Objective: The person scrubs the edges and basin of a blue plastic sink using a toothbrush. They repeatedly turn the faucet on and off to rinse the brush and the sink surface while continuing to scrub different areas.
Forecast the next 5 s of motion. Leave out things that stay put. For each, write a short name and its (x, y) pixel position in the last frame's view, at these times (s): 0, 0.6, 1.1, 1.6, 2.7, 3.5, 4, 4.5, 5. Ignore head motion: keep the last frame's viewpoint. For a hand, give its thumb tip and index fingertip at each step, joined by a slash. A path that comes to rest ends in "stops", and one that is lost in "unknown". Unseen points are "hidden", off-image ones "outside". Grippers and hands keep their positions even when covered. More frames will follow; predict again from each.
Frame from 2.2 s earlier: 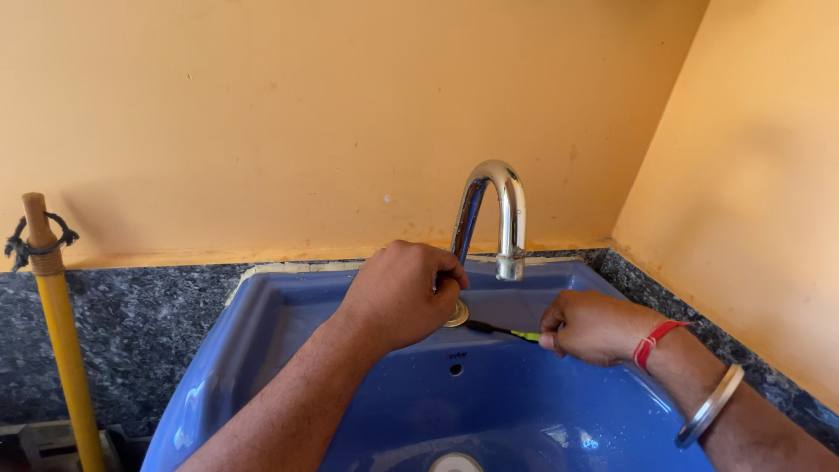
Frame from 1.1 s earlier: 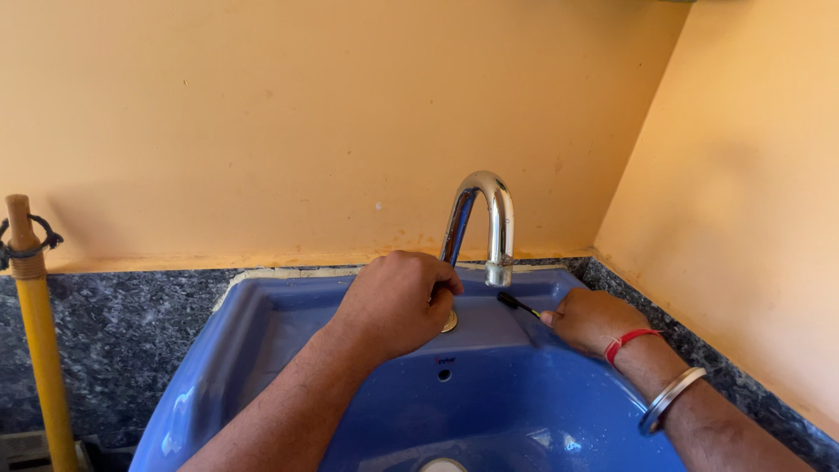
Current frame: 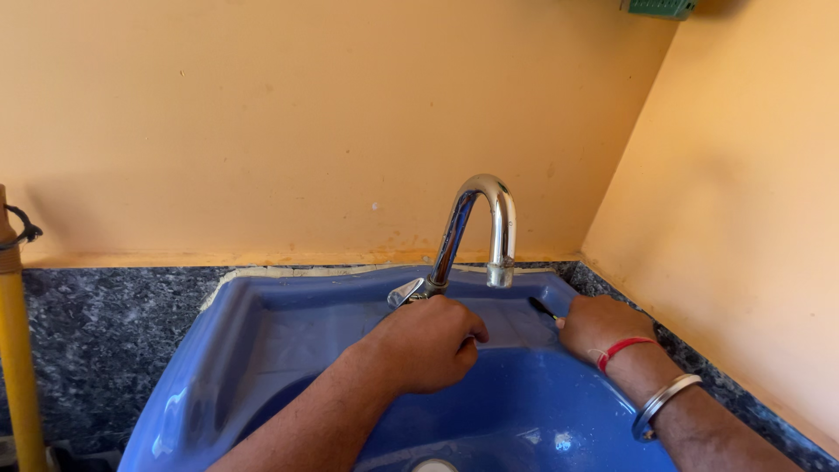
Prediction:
black and green toothbrush: (557, 320) (574, 337) (604, 362) (559, 320) (563, 368) (479, 369) (573, 351) (502, 347) (524, 333)
left hand: (464, 348)/(476, 343) (468, 347)/(480, 344) (468, 350)/(479, 347) (467, 355)/(476, 353) (462, 350)/(477, 349) (439, 343)/(471, 301) (437, 337)/(469, 307) (438, 335)/(463, 295) (437, 334)/(463, 294)
right hand: (559, 324)/(582, 326) (573, 341)/(600, 350) (608, 370)/(642, 383) (560, 328)/(584, 329) (567, 377)/(605, 403) (481, 383)/(521, 403) (573, 360)/(605, 381) (503, 359)/(535, 382) (524, 342)/(553, 357)

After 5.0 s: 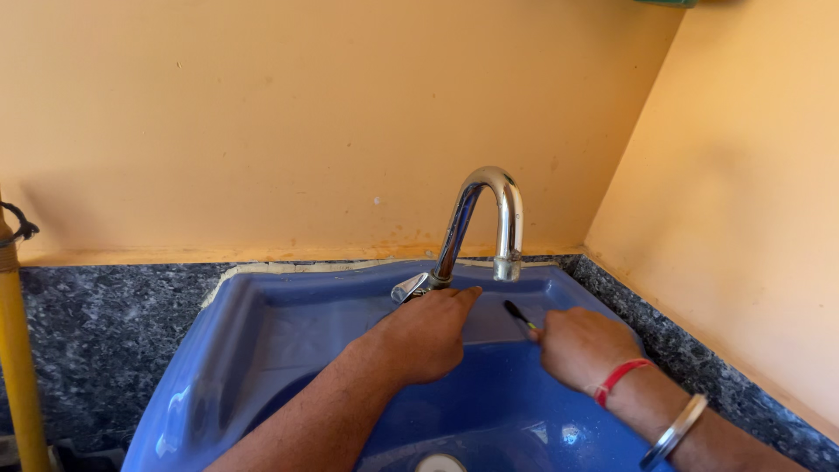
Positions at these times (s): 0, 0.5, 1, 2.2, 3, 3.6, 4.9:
black and green toothbrush: (532, 328) (573, 333) (483, 333) (490, 349) (588, 354) (493, 358) (573, 343)
left hand: (447, 330)/(471, 290) (443, 334)/(470, 291) (450, 337)/(471, 283) (452, 338)/(472, 288) (452, 339)/(473, 293) (455, 339)/(464, 264) (458, 347)/(469, 271)
right hand: (532, 337)/(561, 352) (573, 343)/(600, 357) (488, 345)/(510, 355) (492, 362)/(530, 381) (587, 364)/(622, 391) (496, 373)/(531, 394) (574, 348)/(608, 374)

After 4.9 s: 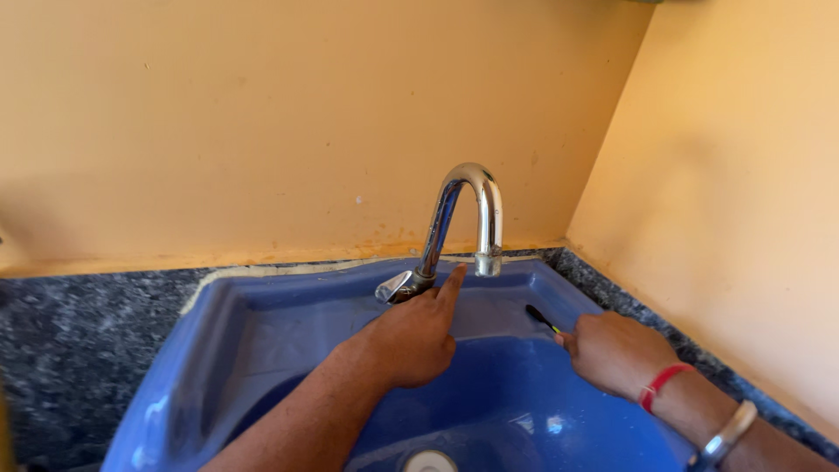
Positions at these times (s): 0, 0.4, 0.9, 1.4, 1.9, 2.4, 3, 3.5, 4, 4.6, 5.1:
black and green toothbrush: (557, 332) (620, 370) (551, 349) (640, 387) (585, 335) (674, 420) (599, 350) (698, 446) (653, 383) (664, 382) (707, 430)
left hand: (444, 340)/(453, 265) (447, 342)/(459, 274) (452, 342)/(469, 283) (443, 340)/(463, 282) (444, 345)/(461, 286) (441, 348)/(462, 289) (447, 348)/(470, 284) (451, 356)/(473, 295) stops
right hand: (558, 336)/(592, 361) (624, 378)/(672, 415) (553, 357)/(594, 387) (644, 393)/(698, 436) (584, 341)/(622, 360) (680, 430)/outside (603, 360)/(643, 385) (698, 456)/outside (659, 392)/(707, 439) (667, 391)/(712, 446) (707, 440)/outside

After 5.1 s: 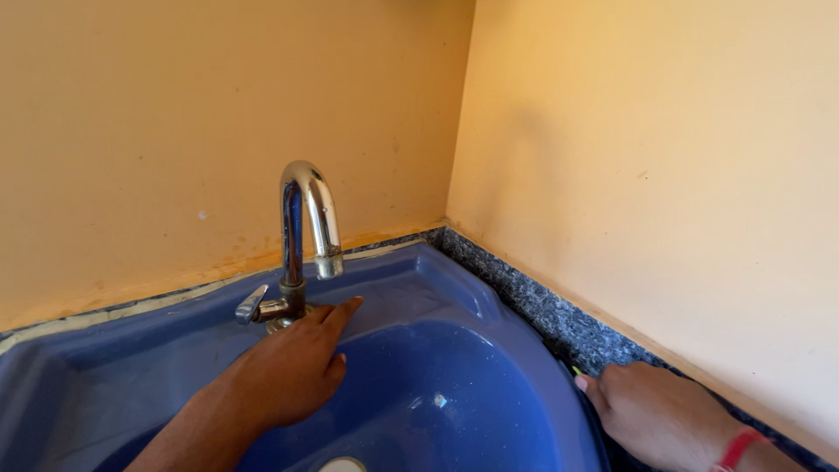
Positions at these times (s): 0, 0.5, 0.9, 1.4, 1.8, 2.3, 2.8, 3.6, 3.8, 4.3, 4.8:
black and green toothbrush: (578, 372) (461, 387) (427, 368) (408, 383) (406, 390) (407, 394) (421, 394) (543, 351) (572, 357) (553, 371) (571, 387)
left hand: (335, 360)/(352, 297) (294, 294)/(266, 300) (280, 293)/(245, 324) (261, 274)/(241, 316) (256, 275)/(239, 316) (258, 277)/(239, 313) (263, 280)/(239, 309) (287, 290)/(281, 271) (261, 257)/(261, 200) (432, 411)/(456, 351) (405, 397)/(410, 335)
right hand: (577, 382)/(630, 427) (463, 407)/(475, 394) (416, 386)/(423, 373) (399, 400)/(406, 380) (394, 407)/(401, 384) (398, 409)/(400, 393) (415, 409)/(417, 398) (548, 374)/(534, 342) (599, 383)/(581, 350) (577, 401)/(565, 387) (607, 423)/(585, 402)

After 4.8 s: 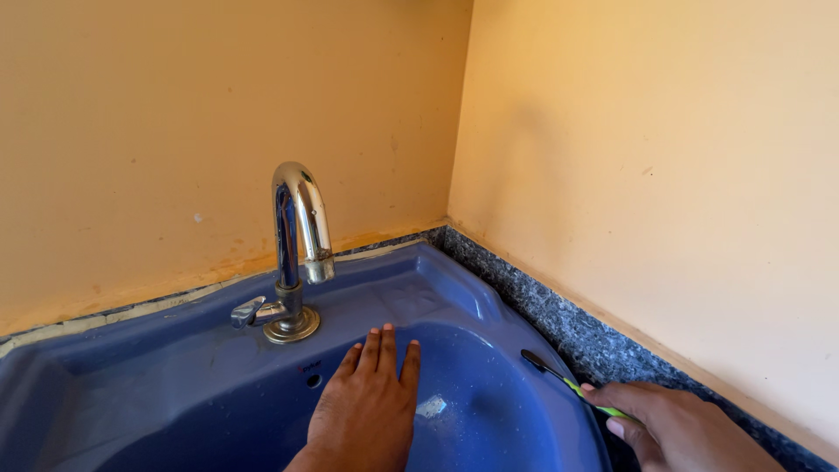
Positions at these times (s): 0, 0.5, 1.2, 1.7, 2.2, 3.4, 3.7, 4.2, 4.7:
black and green toothbrush: (577, 389) (556, 349) (543, 332) (577, 363) (577, 368) (618, 420) (573, 360) (636, 439) (571, 363)
left hand: (404, 401)/(409, 337) (390, 396)/(397, 333) (388, 402)/(393, 334) (385, 396)/(394, 334) (396, 402)/(391, 335) (397, 404)/(391, 333) stops
right hand: (614, 427)/(592, 405) (573, 371)/(562, 355) (552, 353)/(550, 340) (591, 383)/(580, 366) (588, 392)/(583, 375) (635, 452)/(628, 432) (569, 377)/(567, 361) outside/(646, 445) (583, 392)/(581, 375)

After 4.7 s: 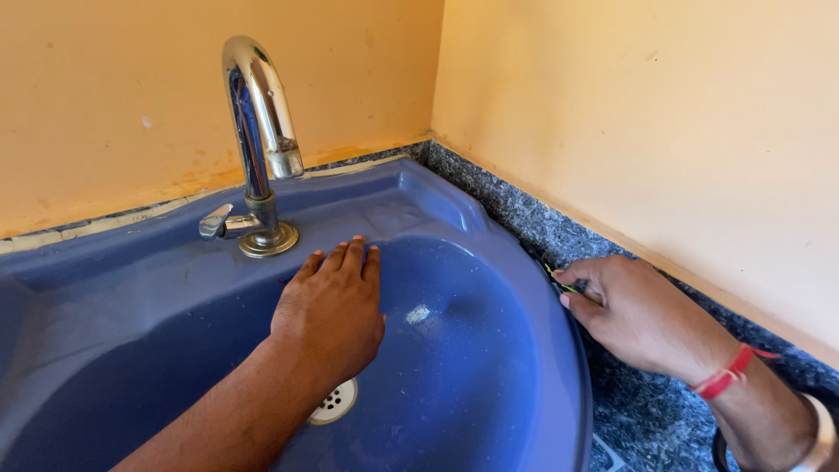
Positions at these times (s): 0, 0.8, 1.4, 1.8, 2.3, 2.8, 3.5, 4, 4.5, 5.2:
black and green toothbrush: (556, 279) (562, 285) (599, 324) (548, 274) (601, 337) (571, 302) (567, 296) (598, 360) (531, 275) (556, 287)
left hand: (377, 317)/(367, 246) (377, 318)/(364, 245) (375, 320)/(366, 249) (373, 324)/(363, 251) (373, 328)/(366, 254) stops
right hand: (567, 306)/(565, 291) (564, 307)/(567, 301) (613, 357)/(611, 335) (548, 293)/(553, 281) (608, 356)/(611, 342) (567, 328)/(568, 312) (574, 319)/(572, 307) (620, 360)/(634, 380) (563, 291)/(542, 269) (602, 300)/(568, 279)

